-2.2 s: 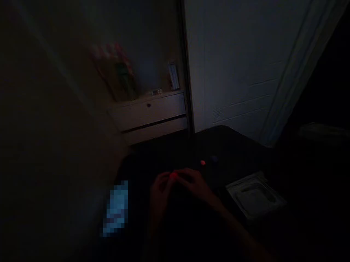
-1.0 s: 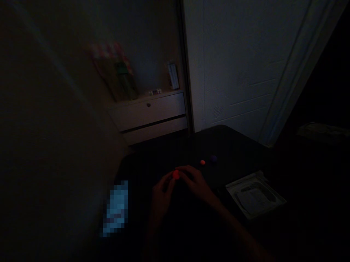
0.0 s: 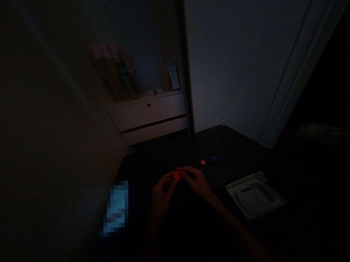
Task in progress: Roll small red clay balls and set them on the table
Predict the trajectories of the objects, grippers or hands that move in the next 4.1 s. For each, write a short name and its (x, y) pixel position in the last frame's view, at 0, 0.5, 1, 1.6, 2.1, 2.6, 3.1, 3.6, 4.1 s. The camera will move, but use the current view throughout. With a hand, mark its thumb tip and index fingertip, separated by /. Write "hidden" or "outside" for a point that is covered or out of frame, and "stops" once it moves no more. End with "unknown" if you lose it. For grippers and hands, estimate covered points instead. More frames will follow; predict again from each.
right hand: (180, 172)/(175, 170) (177, 175)/(174, 170) (177, 175)/(174, 173) (177, 175)/(174, 169) (179, 173)/(174, 171) (179, 173)/(174, 172) (177, 174)/(174, 171) (175, 176)/(174, 171) (174, 178)/(173, 174)

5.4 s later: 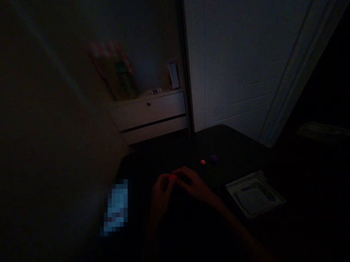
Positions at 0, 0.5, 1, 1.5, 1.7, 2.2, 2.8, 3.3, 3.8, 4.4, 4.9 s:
left hand: (174, 177)/(173, 177) (173, 177)/(173, 176) (173, 177)/(172, 176) (172, 176)/(172, 173) (172, 176)/(171, 171) (170, 176)/(167, 170) (172, 176)/(170, 171) stops

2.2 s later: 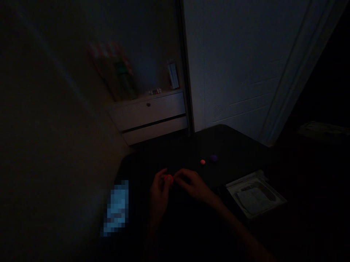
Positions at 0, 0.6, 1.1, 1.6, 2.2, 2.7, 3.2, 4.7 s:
left hand: (170, 176)/(167, 170) (172, 176)/(170, 171) (172, 176)/(171, 171) (174, 177)/(171, 171) (175, 178)/(172, 170) (175, 179)/(171, 171) (175, 178)/(173, 177) (175, 178)/(173, 172)
right hand: (175, 179)/(172, 179) (173, 183)/(169, 175) (174, 179)/(171, 173) (178, 174)/(173, 172) (176, 176)/(174, 173) (176, 176)/(174, 171) (178, 174)/(173, 171) (178, 173)/(176, 173)

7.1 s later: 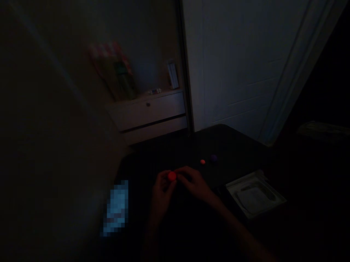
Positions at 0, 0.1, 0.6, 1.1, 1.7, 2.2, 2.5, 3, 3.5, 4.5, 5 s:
left hand: (176, 180)/(171, 172) (175, 179)/(171, 172) (170, 175)/(174, 180) (172, 176)/(176, 182) (173, 177)/(173, 176) (172, 176)/(173, 177) (171, 176)/(172, 179) (174, 177)/(173, 175) (173, 178)/(172, 175) (174, 177)/(174, 176) (175, 178)/(174, 173)

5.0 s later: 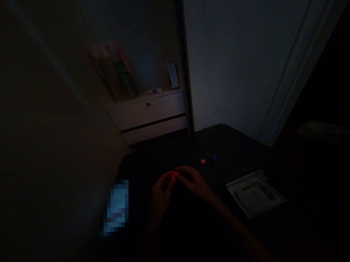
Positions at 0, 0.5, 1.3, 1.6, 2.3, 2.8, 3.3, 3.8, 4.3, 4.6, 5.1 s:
left hand: (175, 178)/(174, 173) (175, 178)/(175, 173) (174, 177)/(174, 174) (174, 177)/(174, 174) (174, 178)/(174, 174) (174, 178)/(174, 174) (176, 178)/(175, 175) (177, 179)/(177, 179) (177, 180)/(177, 181) (177, 180)/(178, 181) (174, 178)/(175, 176)
right hand: (176, 176)/(174, 170) (175, 176)/(173, 173) (176, 175)/(173, 172) (176, 176)/(174, 172) (176, 175)/(174, 171) (178, 174)/(175, 171) (176, 176)/(174, 174) (177, 179)/(177, 178) (176, 182)/(177, 181) (177, 181)/(177, 182) (174, 178)/(173, 175)

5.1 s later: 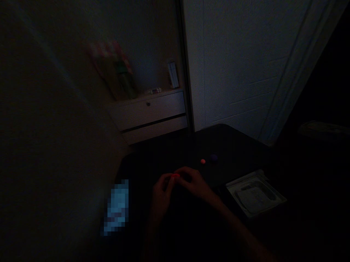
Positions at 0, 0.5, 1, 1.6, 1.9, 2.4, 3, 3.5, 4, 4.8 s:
red clay piece: (176, 176) (176, 176) (175, 176) (175, 177) (176, 178) (176, 178) (174, 177) (173, 179) (174, 183) hidden
left hand: (174, 178)/(175, 176) (174, 177)/(173, 172) (174, 177)/(174, 175) (175, 178)/(175, 176) (175, 178)/(175, 176) (176, 178)/(176, 178) (172, 176)/(174, 174) (175, 178)/(176, 176) (175, 178)/(176, 178) (167, 170)/(174, 171)
right hand: (174, 177)/(174, 174) (175, 177)/(174, 173) (175, 175)/(174, 174) (176, 176)/(174, 174) (175, 175)/(174, 175) (176, 178)/(175, 178) (173, 184)/(170, 172) (173, 186)/(170, 176) (172, 189)/(168, 177) (172, 181)/(166, 175)

